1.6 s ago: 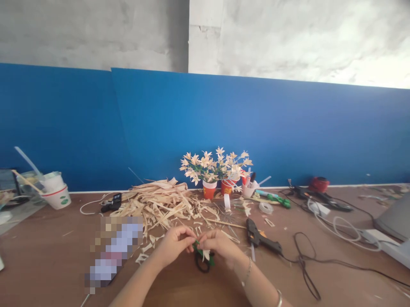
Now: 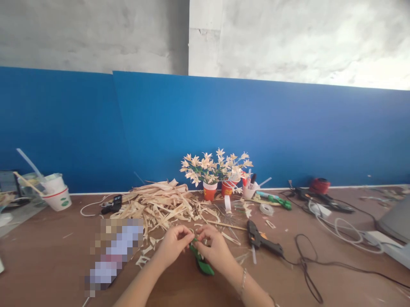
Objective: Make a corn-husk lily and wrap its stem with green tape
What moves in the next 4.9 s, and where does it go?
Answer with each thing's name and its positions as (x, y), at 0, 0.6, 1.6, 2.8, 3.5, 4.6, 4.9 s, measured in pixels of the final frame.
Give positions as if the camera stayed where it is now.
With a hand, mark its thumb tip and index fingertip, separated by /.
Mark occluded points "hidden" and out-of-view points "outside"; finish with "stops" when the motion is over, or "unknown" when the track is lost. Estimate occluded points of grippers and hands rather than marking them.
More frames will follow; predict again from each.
corn-husk lily sprig with green-taped stem: (197, 245) (196, 244) (206, 258) (202, 247) stops
left hand: (196, 235)/(193, 240) (194, 236)/(192, 238) (200, 246)/(196, 248) (196, 236)/(193, 241) (198, 240)/(195, 245) (198, 236)/(194, 243) (197, 235)/(194, 242)
right hand: (197, 243)/(198, 245) (198, 239)/(197, 245) (205, 255)/(201, 261) (236, 209)/(232, 210) (199, 241)/(194, 232) (203, 242)/(199, 244) (203, 241)/(198, 244)

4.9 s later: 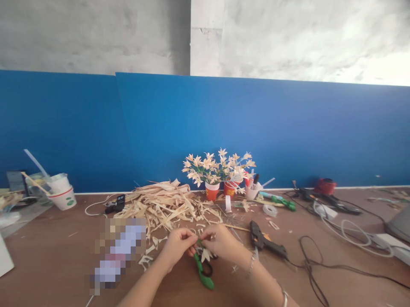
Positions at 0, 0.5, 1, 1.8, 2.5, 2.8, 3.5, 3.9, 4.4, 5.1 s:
corn-husk lily sprig with green-taped stem: (202, 250) (197, 244) (195, 242) (196, 241) (205, 251) (196, 241) (196, 241) (203, 252) (196, 246) (196, 245)
right hand: (205, 242)/(200, 245) (201, 238)/(199, 241) (200, 240)/(197, 243) (198, 239)/(197, 233) (201, 245)/(200, 248) (197, 242)/(197, 238) (202, 235)/(201, 242) (200, 249)/(200, 250) (199, 240)/(199, 241) (200, 241)/(200, 244)

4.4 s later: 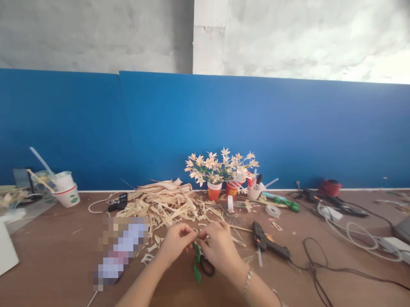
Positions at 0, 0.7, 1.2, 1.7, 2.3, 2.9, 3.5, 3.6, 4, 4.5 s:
corn-husk lily sprig with green-taped stem: (198, 246) (199, 245) (200, 246) (208, 255) (207, 245) (208, 246) (207, 249) (207, 250) (203, 243) (197, 239)
left hand: (197, 233)/(194, 239) (196, 234)/(194, 235) (198, 235)/(195, 237) (199, 238)/(198, 240) (198, 232)/(196, 235) (199, 232)/(197, 235) (200, 235)/(197, 238) (199, 235)/(197, 237) (196, 230)/(194, 234) (193, 226)/(192, 231)
right hand: (202, 240)/(201, 240) (202, 240)/(203, 244) (202, 244)/(201, 242) (203, 247)/(202, 252) (240, 206)/(236, 207) (225, 216)/(222, 216) (203, 237)/(199, 227) (203, 239)/(199, 229) (207, 236)/(201, 237) (199, 235)/(195, 230)

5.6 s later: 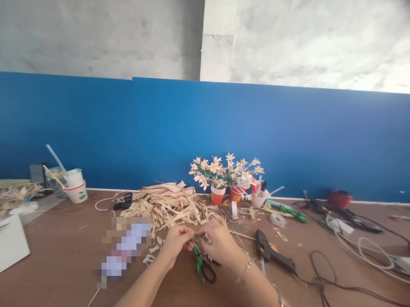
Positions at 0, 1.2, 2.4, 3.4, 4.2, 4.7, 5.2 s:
corn-husk lily sprig with green-taped stem: (200, 246) (208, 254) (208, 255) (207, 252) (207, 253) (208, 252) (208, 248)
right hand: (206, 238)/(199, 239) (203, 247)/(203, 246) (202, 247)/(201, 249) (199, 243)/(200, 245) (202, 243)/(200, 246) (230, 226)/(229, 230) (243, 214)/(239, 213)

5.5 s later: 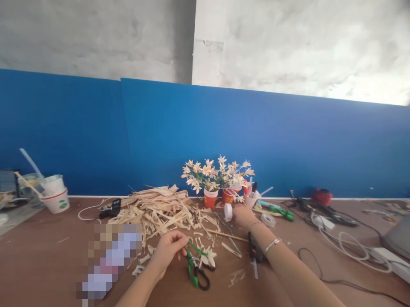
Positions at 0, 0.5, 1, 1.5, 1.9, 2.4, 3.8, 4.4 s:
corn-husk lily sprig with green-taped stem: (201, 252) (204, 258) (203, 263) (200, 267) (192, 249) (192, 251) (201, 256) (192, 253)
white ribbon spool: (228, 212) (236, 217) stops
left hand: (190, 237)/(187, 245) (193, 240)/(189, 247) (193, 243)/(189, 248) (195, 245)/(190, 251) (189, 235)/(185, 243) (187, 238)/(185, 242) stops
right hand: (238, 215)/(235, 215) (198, 236)/(193, 238) (195, 248)/(193, 246) (197, 252)/(192, 238) (194, 245)/(192, 243) (193, 247)/(190, 249) (192, 246)/(194, 252) (194, 242)/(193, 246)

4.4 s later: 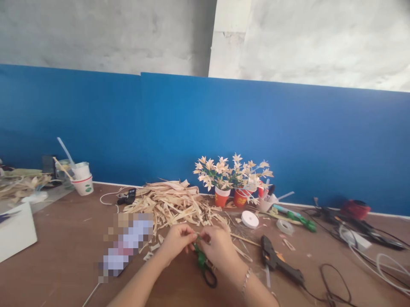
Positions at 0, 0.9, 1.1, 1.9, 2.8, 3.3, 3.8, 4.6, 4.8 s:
corn-husk lily sprig with green-taped stem: (201, 249) (199, 238) (199, 237) (206, 253) (208, 258) (205, 249) (207, 250) stops
left hand: (198, 236)/(195, 240) (195, 233)/(196, 231) (196, 229)/(196, 231) (197, 231)/(196, 236) stops
right hand: (202, 239)/(201, 243) (206, 232)/(202, 236) (205, 232)/(201, 236) (199, 243)/(199, 245) (199, 241)/(198, 248) (252, 213)/(250, 217) unknown

